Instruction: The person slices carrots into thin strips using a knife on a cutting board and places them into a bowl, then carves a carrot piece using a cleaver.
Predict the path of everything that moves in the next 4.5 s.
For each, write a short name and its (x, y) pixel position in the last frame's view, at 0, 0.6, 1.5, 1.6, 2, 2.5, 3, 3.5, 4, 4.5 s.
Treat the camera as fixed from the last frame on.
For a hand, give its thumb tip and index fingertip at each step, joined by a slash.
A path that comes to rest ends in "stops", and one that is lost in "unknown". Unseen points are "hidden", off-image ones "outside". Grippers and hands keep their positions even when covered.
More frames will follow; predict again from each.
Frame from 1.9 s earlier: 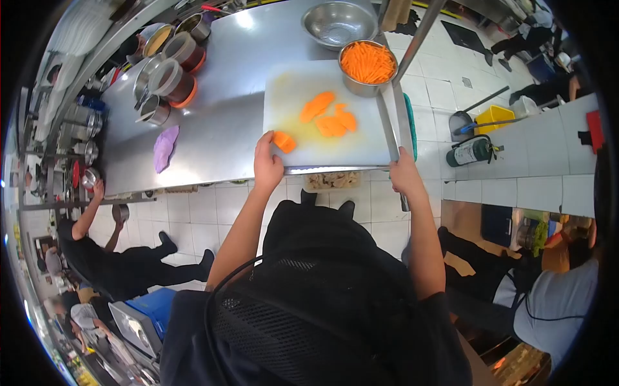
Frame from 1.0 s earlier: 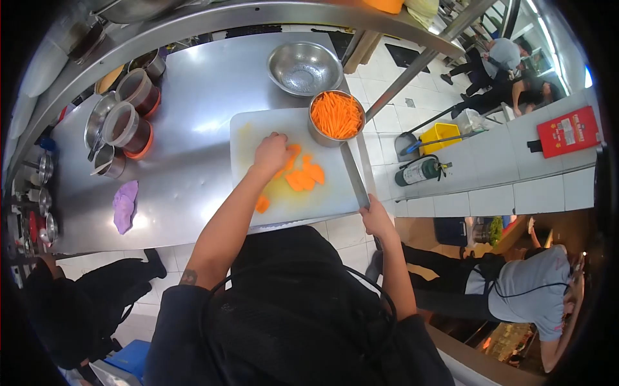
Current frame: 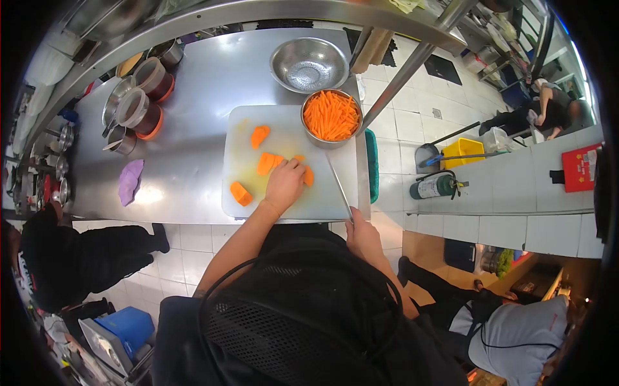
steel cleaver: (341, 193) (306, 165) (303, 172) (299, 163) (303, 176) (298, 164) (321, 179) (319, 182) (325, 182) (317, 184)
fanned carrot slices: (304, 176) (304, 176) (304, 175) (302, 175) (300, 179) (298, 184) (293, 183) (296, 181) (306, 176) (308, 178)
left hand: (301, 174)/(302, 171) (301, 174)/(302, 168) (301, 174)/(299, 168) (300, 175)/(299, 170) (298, 176)/(297, 171) (296, 174)/(295, 171) (283, 181)/(286, 169) (294, 185)/(292, 174) (293, 172)/(305, 170) (303, 175)/(305, 172)
right hand: (347, 222)/(353, 205) (324, 199)/(325, 185) (319, 200)/(319, 194) (317, 190)/(317, 184) (318, 202)/(318, 195) (304, 186)/(310, 184) (332, 207)/(335, 202) (331, 211)/(334, 205) (334, 209)/(338, 203) (332, 223)/(332, 211)

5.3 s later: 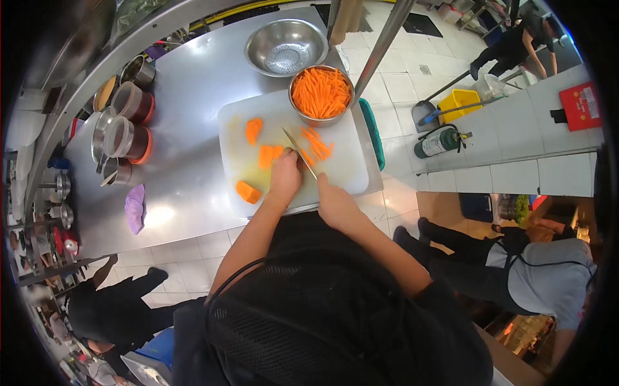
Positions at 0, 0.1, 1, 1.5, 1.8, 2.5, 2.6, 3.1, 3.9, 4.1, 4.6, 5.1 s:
steel cleaver: (305, 159) (300, 149) (303, 159) (303, 153) (321, 148) (320, 170) (318, 170) (310, 170) (311, 180) (309, 175) (318, 186) (310, 179)
fanned carrot slices: (302, 161) (301, 161) (299, 165) (296, 179) (302, 181) (300, 178) (298, 179) (306, 176) (304, 176) (304, 177) (302, 175) (299, 175)
left hand: (299, 158)/(301, 156) (300, 160)/(300, 157) (299, 162)/(300, 159) (290, 185)/(292, 175) (295, 174)/(300, 167) (293, 179)/(296, 170) (291, 181)/(295, 173) (295, 175)/(300, 166) (292, 177)/(295, 171) (293, 180)/(297, 173) stops
right hand: (324, 195)/(322, 179) (319, 176)/(317, 164) (320, 187)/(320, 177) (318, 172)/(319, 160) (336, 176)/(336, 165) (339, 191)/(338, 182) (337, 194)/(335, 183) (328, 195)/(328, 185) (328, 199)/(333, 193) (327, 197)/(332, 191) (338, 205)/(343, 199) (326, 198)/(332, 192)

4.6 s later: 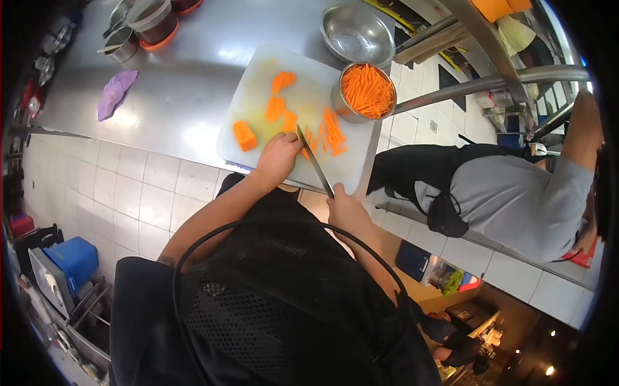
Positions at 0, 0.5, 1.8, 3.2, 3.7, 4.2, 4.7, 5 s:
steel cleaver: (318, 169) (311, 158) (323, 129) (303, 110) (329, 131) (314, 138) (309, 149) (317, 156)
fanned carrot slices: (306, 151) (303, 149) (303, 140) (301, 139) hidden hidden hidden hidden
row of flat carrot slices: (276, 108) (276, 108) (276, 108) (276, 108) (280, 106) (296, 142) (298, 145) (293, 147)
left hand: (293, 147)/(298, 145) (293, 149)/(298, 147) (300, 128)/(307, 125) (297, 129)/(301, 124) (276, 98)/(279, 89) (293, 132)/(294, 125) (297, 136)/(298, 136) (290, 139)/(291, 137)
right hand: (328, 196)/(335, 193) (316, 184)/(323, 181) (335, 157)/(339, 148) (310, 131)/(314, 127) (329, 156)/(333, 148) (319, 173)/(323, 161) (312, 192)/(315, 177) (307, 194)/(311, 174)

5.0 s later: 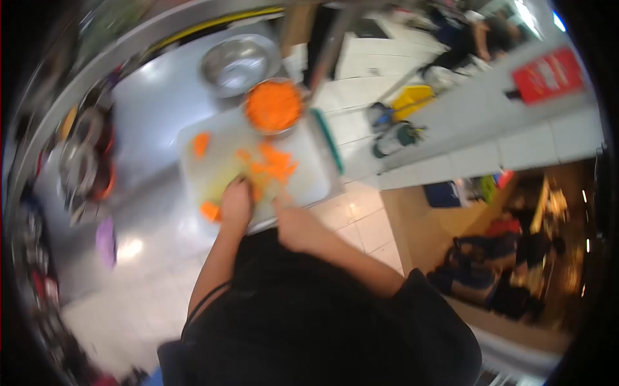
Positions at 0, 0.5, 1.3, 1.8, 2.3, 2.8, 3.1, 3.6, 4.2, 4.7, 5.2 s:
steel cleaver: (271, 188) (256, 183) (255, 175) (240, 170) (247, 177) (253, 187) (247, 176) (271, 187) (267, 182) (254, 189) (241, 187)
small stack of carrot slices: (200, 144) (200, 144) (200, 144) (200, 144) (200, 144) (200, 144) (200, 144) (205, 137) (250, 189) (249, 194) (251, 196)
left hand: (247, 187)/(248, 184) (255, 184)/(253, 177) (248, 183)/(246, 184) (245, 186)/(245, 185) (243, 187)/(245, 184) (245, 190)/(246, 190) (244, 190)/(246, 188) (203, 131)/(195, 133) (246, 189)/(247, 186) (241, 200)/(244, 194) (241, 198)/(244, 191)
right hand: (285, 223)/(278, 205) (272, 213)/(271, 199) (259, 198)/(259, 191) (259, 196)/(258, 186) (268, 204)/(265, 195) (275, 210)/(270, 198) (266, 197)/(264, 187) (285, 210)/(288, 198) (289, 206)/(285, 193) (287, 210)/(281, 200) (276, 208)/(267, 198)

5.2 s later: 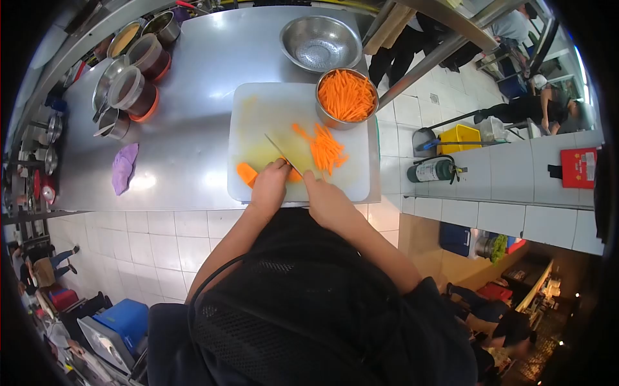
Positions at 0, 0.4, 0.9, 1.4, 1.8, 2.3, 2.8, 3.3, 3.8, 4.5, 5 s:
steel cleaver: (289, 162) (291, 168) (277, 151) (286, 167) (290, 162) (348, 102) (377, 128) (369, 169) (340, 165) (355, 188) (330, 194)
handful of carrot strips: (326, 150) (326, 150) (326, 150) (326, 150) (326, 150) (326, 150) (326, 150) (326, 150) (314, 159) (327, 161) (317, 150)
left hand: (283, 173)/(289, 167) (281, 176)/(287, 167) (281, 184)/(286, 176) (281, 181)/(286, 171) (283, 182)/(287, 172) (321, 145)/(329, 134) (358, 124)/(363, 91) (299, 154)/(295, 144) (290, 137)/(289, 128) (332, 172)/(320, 132) (335, 154)/(315, 132)
right hand: (316, 195)/(312, 182) (317, 203)/(312, 189) (301, 180)/(297, 170) (308, 199)/(304, 186) (303, 182)/(304, 171) (382, 127)/(378, 119) (397, 142)/(393, 133) (392, 197)/(385, 187) (369, 187)/(362, 178) (358, 203)/(356, 202) (333, 198)/(332, 196)

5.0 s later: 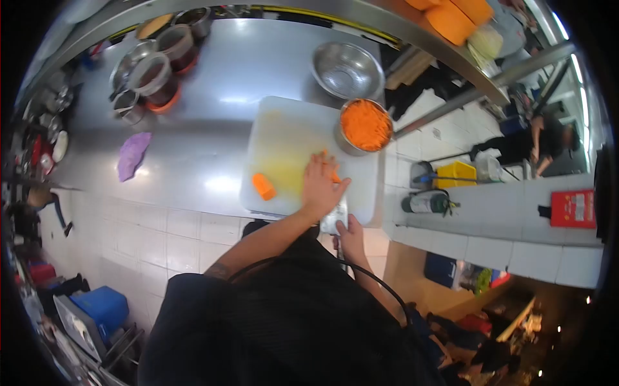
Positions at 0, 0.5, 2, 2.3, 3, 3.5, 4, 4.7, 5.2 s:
steel cleaver: (336, 214) (334, 214) (382, 187) (400, 183) (404, 181) (387, 185) (366, 196) (339, 173) (344, 180)
handful of carrot strips: (330, 172) (321, 173) (379, 121) (374, 125) (371, 123) hidden hidden hidden hidden
left hand: (348, 178)/(332, 155) (333, 169)/(326, 156) (381, 125)/(381, 116) (387, 127)/(383, 109) (394, 131)/(391, 106) (330, 78)/(348, 80) (323, 129)/(324, 127) (337, 107)/(336, 103) (351, 112)/(358, 106)
right hand: (338, 218)/(338, 216) (335, 211)/(334, 208) (387, 199)/(387, 187) (405, 207)/(405, 201) (408, 200)/(408, 199) (385, 212)/(386, 206) (371, 222)/(371, 216) (350, 203)/(347, 193) (353, 251)/(355, 257)

